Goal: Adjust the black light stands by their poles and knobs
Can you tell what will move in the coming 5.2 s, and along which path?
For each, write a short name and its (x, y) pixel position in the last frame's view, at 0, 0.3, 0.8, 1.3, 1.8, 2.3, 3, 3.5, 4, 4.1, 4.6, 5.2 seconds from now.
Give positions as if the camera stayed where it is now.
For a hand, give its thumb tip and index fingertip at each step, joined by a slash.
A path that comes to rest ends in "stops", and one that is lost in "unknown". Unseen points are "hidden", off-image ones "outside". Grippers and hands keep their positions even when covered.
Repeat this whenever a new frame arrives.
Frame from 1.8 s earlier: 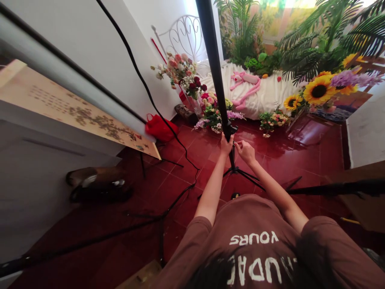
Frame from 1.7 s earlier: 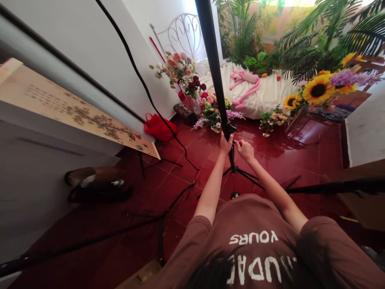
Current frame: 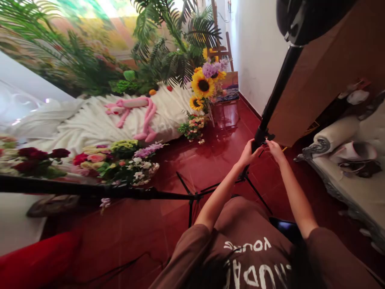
black light stand: (119, 193) (119, 193) (119, 193) (119, 193) (119, 193) (119, 193) (119, 193) (119, 193) (119, 193) (119, 193) (119, 193) (110, 194)
black light stand with lamp head: (260, 136) (260, 136) (259, 136) (259, 136) (269, 108) (274, 100) (276, 100) (279, 100) (280, 102) (281, 101) (232, 151) (232, 151)
left hand: (261, 148)/(256, 141) (260, 148)/(257, 142) (260, 147)/(257, 142) (260, 146)/(258, 142) (268, 127)/(264, 122) (271, 121)/(268, 113) (272, 120)/(270, 117) (263, 141)/(261, 137) (262, 142)/(260, 136) (262, 143)/(260, 136) (206, 182)/(208, 182) (130, 198)/(133, 194)

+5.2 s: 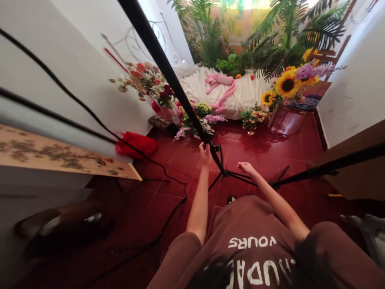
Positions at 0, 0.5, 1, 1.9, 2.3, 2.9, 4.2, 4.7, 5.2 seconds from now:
black light stand: (203, 135) (202, 135) (201, 135) (190, 113) (187, 108) (189, 109) (191, 109) (190, 114) (190, 114)
right hand: (237, 162)/(238, 167) (216, 144)/(221, 152) (215, 151)/(221, 150) (217, 159)/(214, 147) (214, 150)/(215, 148) (213, 145)/(217, 152) (218, 153)/(220, 157) (278, 175)/(276, 177) (327, 188)/(318, 189)

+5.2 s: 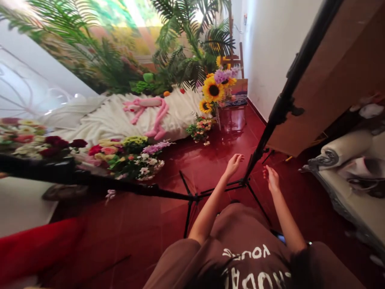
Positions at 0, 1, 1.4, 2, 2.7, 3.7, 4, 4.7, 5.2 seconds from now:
black light stand with lamp head: (282, 108) (279, 110) (279, 110) (279, 111) (281, 111) (267, 140) (265, 143) stops
left hand: (241, 155)/(243, 157) (261, 150)/(262, 149) (260, 149)/(261, 149) (260, 149)/(261, 149) (260, 150)/(260, 149) stops
right hand: (267, 165)/(265, 168) (265, 148)/(268, 154) (268, 152)/(267, 149) (266, 152)/(267, 155) (273, 105)/(271, 101) (258, 137)/(260, 139) (267, 156)/(268, 149) (271, 151)/(267, 147) (268, 146)/(267, 146)

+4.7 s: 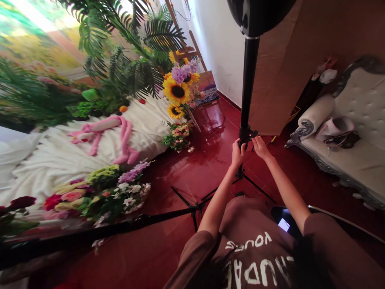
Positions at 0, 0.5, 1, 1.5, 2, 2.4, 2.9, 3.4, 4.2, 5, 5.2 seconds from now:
black light stand: (21, 252) (21, 252) (21, 252) (21, 252) (21, 252) outside outside outside outside (77, 245) (73, 249)
left hand: (244, 144)/(241, 140) (244, 144)/(242, 140) (243, 147)/(240, 143) (208, 182)/(210, 183) (147, 227)/(155, 222) (105, 238)/(114, 228) (106, 235)/(121, 223) (108, 235)/(120, 224) (117, 228)/(118, 224) (120, 227)/(115, 223) (120, 226)/(118, 222)
right hand: (253, 138)/(248, 136) (249, 135)/(248, 134) (248, 135)/(247, 136) (242, 158)/(244, 159) (192, 202)/(194, 202) (145, 215)/(146, 226) (129, 222)/(145, 218) (140, 223)/(139, 222) outside/(1, 269) (57, 273)/(71, 248) (107, 251)/(108, 233)

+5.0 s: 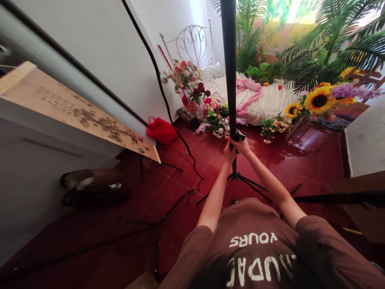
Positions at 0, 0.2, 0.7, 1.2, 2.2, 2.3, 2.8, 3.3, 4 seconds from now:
black light stand with lamp head: (361, 197) (361, 197) (361, 197) (361, 197) (361, 197) (361, 197) (361, 197) (371, 196) (368, 196)
right hand: (226, 137)/(230, 133) (237, 149)/(240, 143) (241, 156)/(240, 149) (241, 153)/(242, 149) (241, 152)/(241, 152) (245, 157)/(244, 157) (302, 184)/(296, 183) (380, 209)/(364, 209) (368, 202)/(367, 208)

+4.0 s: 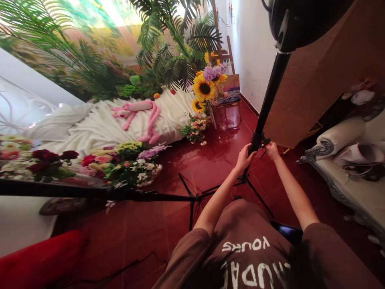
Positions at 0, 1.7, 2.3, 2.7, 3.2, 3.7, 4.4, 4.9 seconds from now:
black light stand: (120, 194) (120, 194) (120, 194) (120, 194) (120, 194) (120, 194) (110, 195) (106, 195)
black light stand with lamp head: (257, 140) (267, 106) (268, 106) (268, 105) (247, 139) stops
left hand: (255, 152)/(252, 145) (264, 127)/(263, 121) (257, 147)/(254, 140) (256, 148)/(255, 140) (220, 160)/(223, 163) (136, 204)/(148, 200) (130, 200)/(127, 197) (124, 197)/(125, 194)
right hand: (260, 143)/(263, 146) (259, 142)/(263, 148) (267, 141)/(259, 144) (265, 137)/(260, 147) (236, 173)/(237, 179) (184, 187)/(189, 192) (139, 199)/(152, 194) (155, 199)/(148, 197)

